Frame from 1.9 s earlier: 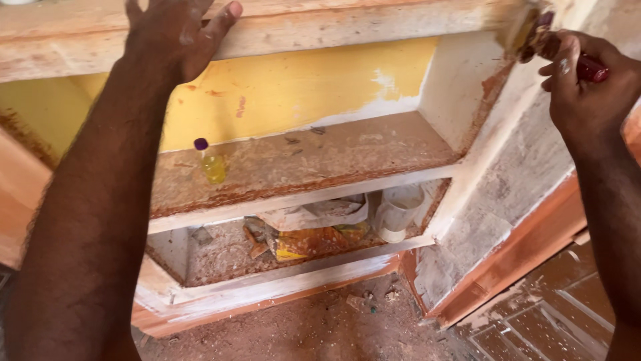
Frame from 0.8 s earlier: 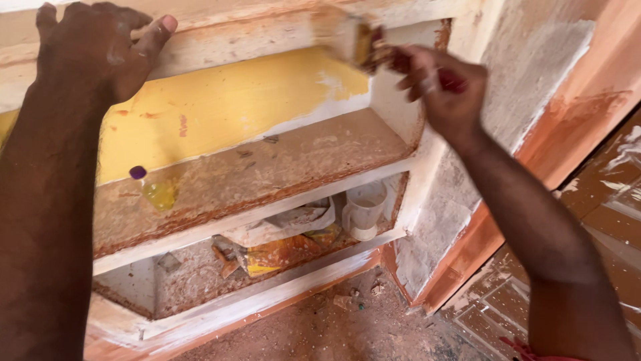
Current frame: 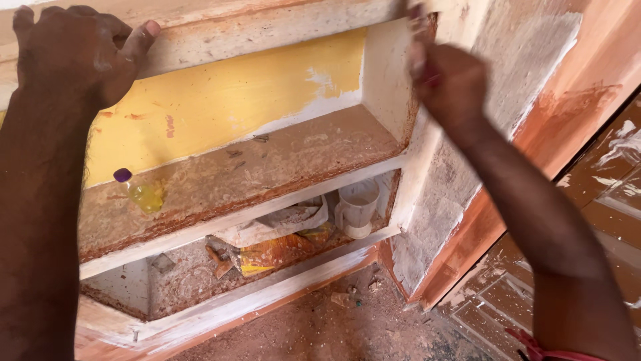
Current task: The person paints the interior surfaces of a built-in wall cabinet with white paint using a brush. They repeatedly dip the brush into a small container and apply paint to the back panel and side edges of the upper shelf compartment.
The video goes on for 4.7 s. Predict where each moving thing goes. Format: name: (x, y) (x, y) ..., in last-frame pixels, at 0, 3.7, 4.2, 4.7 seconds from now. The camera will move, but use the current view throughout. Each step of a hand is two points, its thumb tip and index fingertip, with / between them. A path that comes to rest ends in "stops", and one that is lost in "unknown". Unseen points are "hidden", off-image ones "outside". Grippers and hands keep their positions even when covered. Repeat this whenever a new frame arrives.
paintbrush with dark red handle: (421, 30) (24, 100) (314, 50) (162, 94)
left hand: (145, 34)/(116, 38) outside unknown
right hand: (412, 51)/(412, 42) (65, 124)/(37, 105) (316, 57)/(321, 55) (146, 157)/(144, 136)

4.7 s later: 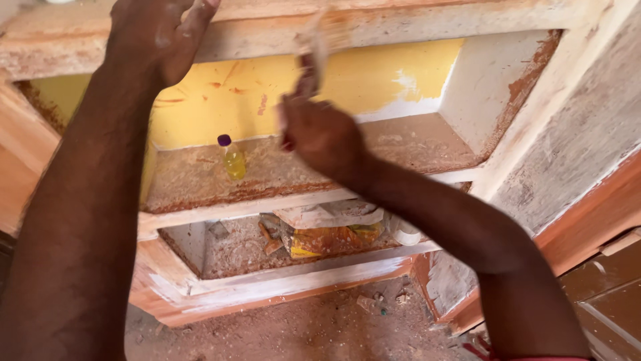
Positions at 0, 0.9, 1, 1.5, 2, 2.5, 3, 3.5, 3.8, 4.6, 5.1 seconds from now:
paintbrush with dark red handle: (309, 72) (591, 46) (616, 40) outside (570, 118) (545, 115) (555, 110) (482, 229) (471, 225) (454, 222) (427, 205)
right hand: (279, 127)/(285, 107) (633, 58)/(627, 48) outside outside (556, 150)/(566, 135) (528, 152)/(542, 133) (539, 148)/(549, 131) (501, 244)/(498, 233) (496, 236)/(485, 230) (481, 227)/(470, 222) (427, 196)/(425, 196)

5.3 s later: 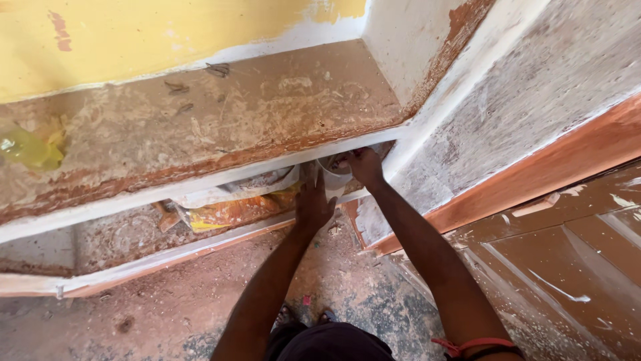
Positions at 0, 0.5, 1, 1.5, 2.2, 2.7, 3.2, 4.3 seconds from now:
paintbrush with dark red handle: (343, 162) (345, 161) (360, 173) (373, 187) (387, 190) (375, 171) (376, 173) (390, 190)
left hand: (336, 199)/(318, 166) (321, 200)/(315, 168) stops
right hand: (339, 145)/(338, 147) (334, 153)/(343, 148) (371, 175)/(372, 171) (384, 197)/(386, 188) (403, 196)/(402, 191) (407, 169)/(393, 177) (403, 178)/(392, 183) (426, 197)/(414, 196)

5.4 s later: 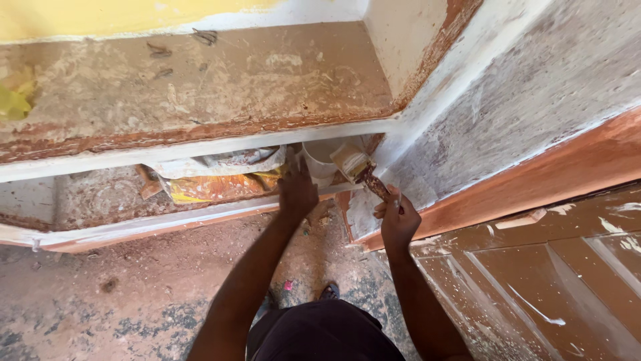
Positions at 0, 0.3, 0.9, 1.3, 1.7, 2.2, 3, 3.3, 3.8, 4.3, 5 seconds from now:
paintbrush with dark red handle: (369, 178) (361, 175) (353, 171) (339, 174) (292, 179) outside hidden hidden outside outside hidden
left hand: (316, 185)/(301, 154) (364, 203)/(362, 175) (363, 181)/(357, 167) (343, 181)/(339, 170) (295, 183)/(299, 175) outside unknown
right hand: (392, 193)/(386, 186) (383, 186)/(378, 179) (345, 190)/(359, 162) (343, 206)/(355, 165) (357, 179)/(363, 150) (295, 103)/(296, 47) (118, 5)/outside outside outside outside outside

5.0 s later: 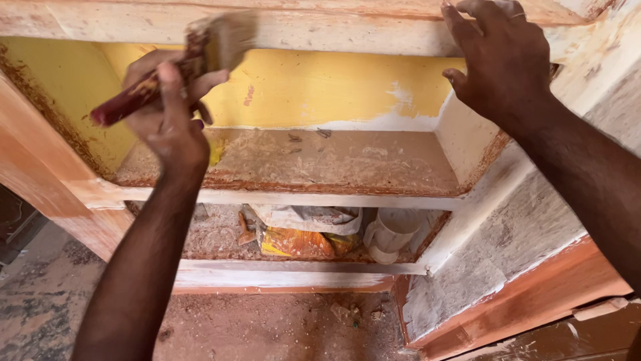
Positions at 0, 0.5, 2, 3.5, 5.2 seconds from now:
paintbrush with dark red handle: (188, 62) (354, 75) outside outside (76, 57)
left hand: (174, 67)/(183, 58) (390, 96)/(387, 78) outside outside (94, 75)/(120, 61)
right hand: (447, 76)/(450, 12) (500, 59)/(521, 8) (400, 82)/(406, 6) (391, 74)/(404, 10) (250, 69)/(256, 14)

